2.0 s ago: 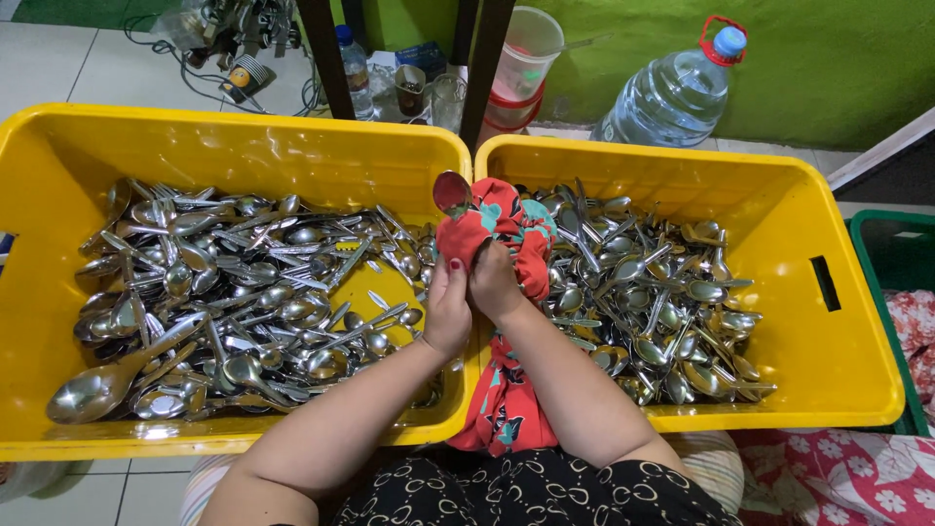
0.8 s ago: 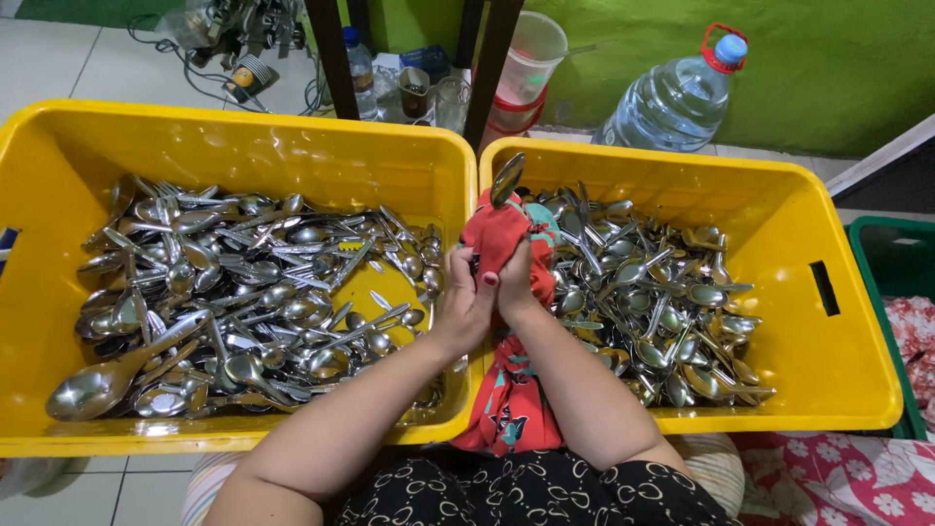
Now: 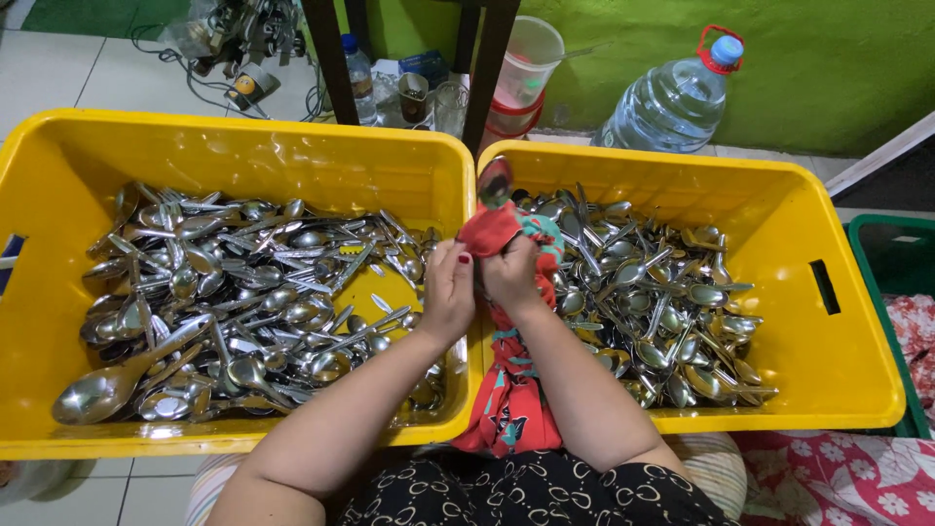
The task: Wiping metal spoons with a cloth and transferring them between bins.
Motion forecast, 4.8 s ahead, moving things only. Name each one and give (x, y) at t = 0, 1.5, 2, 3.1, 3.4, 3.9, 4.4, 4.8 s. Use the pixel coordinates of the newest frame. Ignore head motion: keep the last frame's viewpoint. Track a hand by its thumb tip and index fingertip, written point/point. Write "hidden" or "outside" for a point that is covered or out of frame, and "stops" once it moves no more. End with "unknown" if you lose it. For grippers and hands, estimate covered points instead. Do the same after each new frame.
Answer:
red patterned cloth: (507, 333) (527, 315) (522, 314) (529, 318) (532, 315) (531, 315) (525, 324) (517, 325)
metal spoon: (489, 202) (514, 248) (492, 246) (513, 249) (515, 247) (514, 249) (502, 248) (498, 221)
left hand: (465, 253)/(477, 263) (497, 278)/(505, 282) (489, 265)/(497, 276) (499, 273)/(505, 283) (498, 273)/(504, 284) (502, 272)/(507, 283) (495, 275)/(501, 282) (493, 263)/(499, 272)
right hand: (479, 230)/(473, 244) (534, 226)/(524, 203) (504, 228)/(506, 198) (516, 229)/(520, 205) (535, 218)/(540, 200) (543, 215)/(545, 197) (540, 212)/(540, 205) (524, 221)/(523, 216)

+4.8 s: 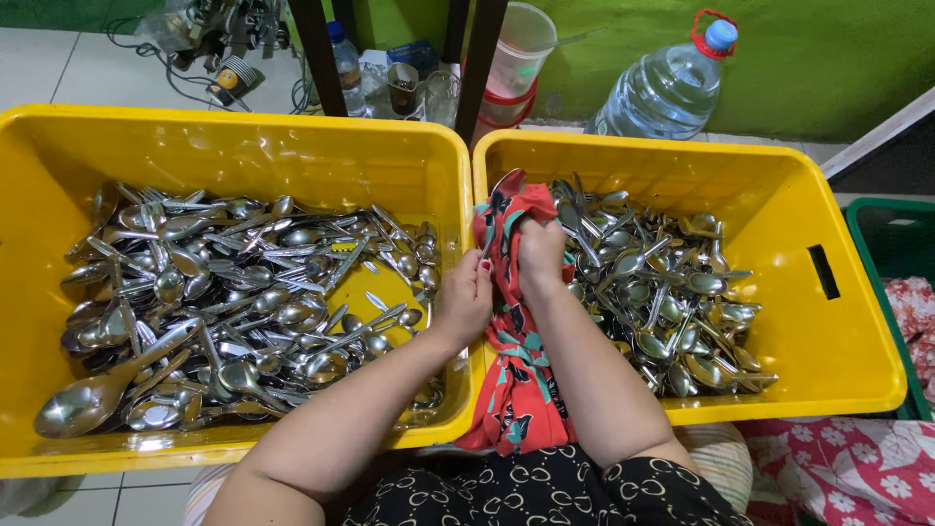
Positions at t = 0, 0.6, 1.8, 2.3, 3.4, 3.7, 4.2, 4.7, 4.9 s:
red patterned cloth: (514, 324) (513, 324) (531, 315) (530, 318) (531, 318) (531, 318) (530, 316) (520, 320) (528, 315)
metal spoon: (494, 219) (492, 219) (510, 245) (509, 251) (507, 254) (506, 256) (504, 248) (493, 237) (511, 250)
right hand: (520, 218)/(518, 214) (511, 228)/(508, 220) (527, 219)/(540, 207) (522, 216)/(543, 222) (519, 221)/(545, 228) (515, 230)/(540, 227) (542, 191)/(547, 196) (524, 202)/(529, 208) (513, 230)/(528, 192)

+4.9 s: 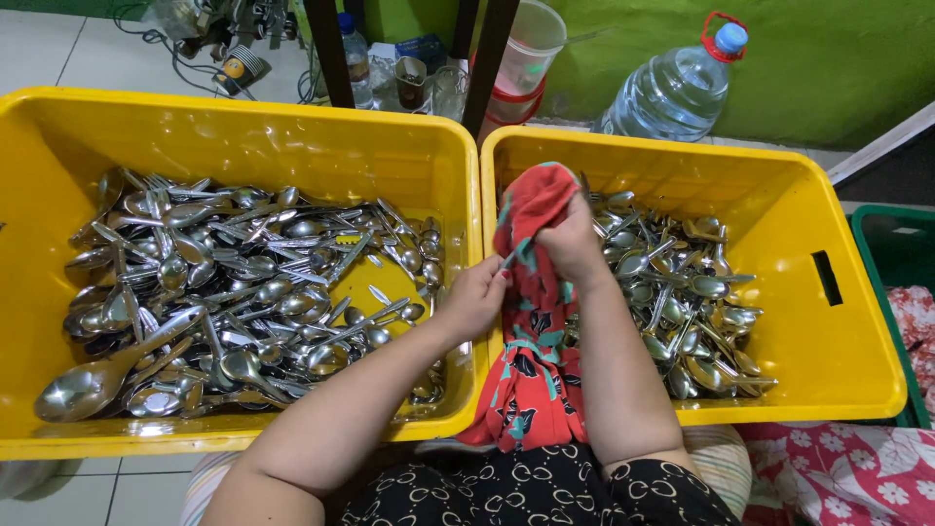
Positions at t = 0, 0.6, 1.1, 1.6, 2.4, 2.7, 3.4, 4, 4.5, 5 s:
red patterned cloth: (533, 314) (534, 317) (530, 314) (535, 314) (520, 331) (521, 328) (522, 328) (529, 331) (543, 317) (520, 318)
metal spoon: (517, 248) (519, 243) (503, 251) (520, 245) (490, 215) (498, 220) (504, 223) (481, 257) (530, 259) (514, 204)
left hand: (502, 274)/(509, 284) (503, 270)/(509, 283) (498, 266)/(505, 280) (503, 272)/(511, 285) (482, 267)/(496, 266) (495, 267)/(492, 266) (496, 254)/(477, 282) (464, 227)/(461, 224) (472, 258)/(473, 252) (473, 251)/(474, 247)
right hand: (519, 228)/(536, 191) (547, 201)/(545, 197) (519, 232)/(524, 199) (550, 202)/(559, 191) (494, 230)/(491, 220) (502, 229)/(503, 224) (513, 222)/(519, 222) (502, 280)/(491, 269) (580, 219)/(585, 197) (486, 235)/(493, 209)

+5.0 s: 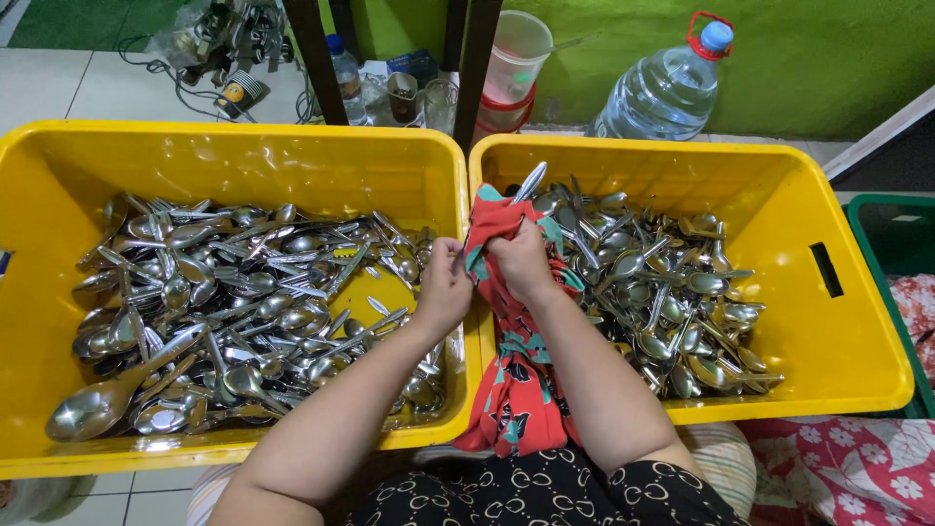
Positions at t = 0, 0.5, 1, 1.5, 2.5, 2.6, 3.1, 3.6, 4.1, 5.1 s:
metal spoon: (503, 209) (506, 213) (517, 249) (508, 220) (451, 265) (446, 271) (539, 180) hidden hidden hidden
left hand: (465, 257)/(465, 253) (466, 262)/(466, 252) (485, 271)/(486, 262) (467, 261)/(468, 252) (400, 213)/(403, 217) (403, 213)/(403, 217) (414, 240)/(399, 242) (408, 234)/(412, 238) (351, 241)/(352, 244) (383, 323)/(369, 322)
right hand: (477, 241)/(482, 215) (486, 239)/(491, 212) (551, 209)/(562, 190) (500, 230)/(510, 204) (490, 299)/(477, 262) (486, 317)/(471, 282) (520, 210)/(512, 209) (464, 253)/(467, 243) stops

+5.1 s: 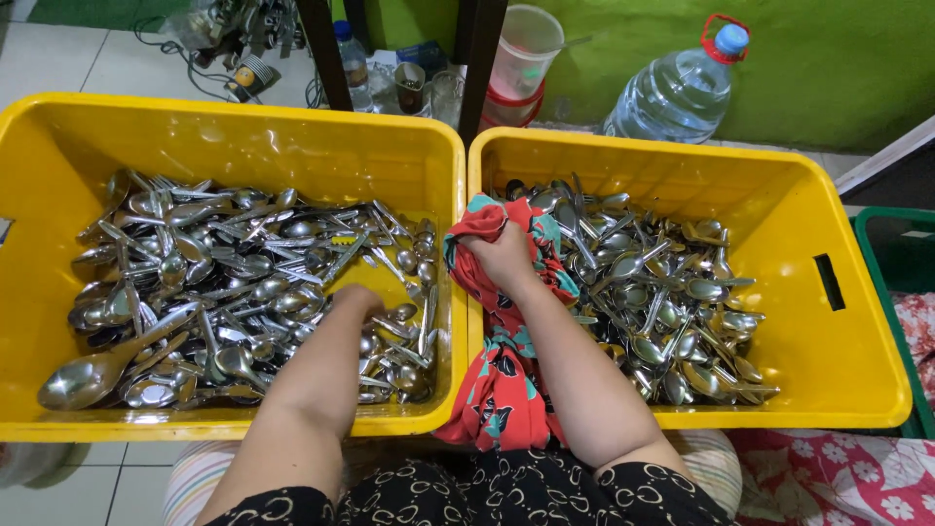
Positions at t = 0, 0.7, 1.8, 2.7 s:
metal spoon: hidden (395, 216) (480, 244) (497, 247)
left hand: (381, 314)/(368, 312) (394, 241)/(398, 235) (478, 255)/(479, 263) (488, 264)/(490, 278)
right hand: (461, 242)/(467, 234) (465, 241)/(470, 233) (494, 224)/(499, 206) (506, 206)/(512, 201)

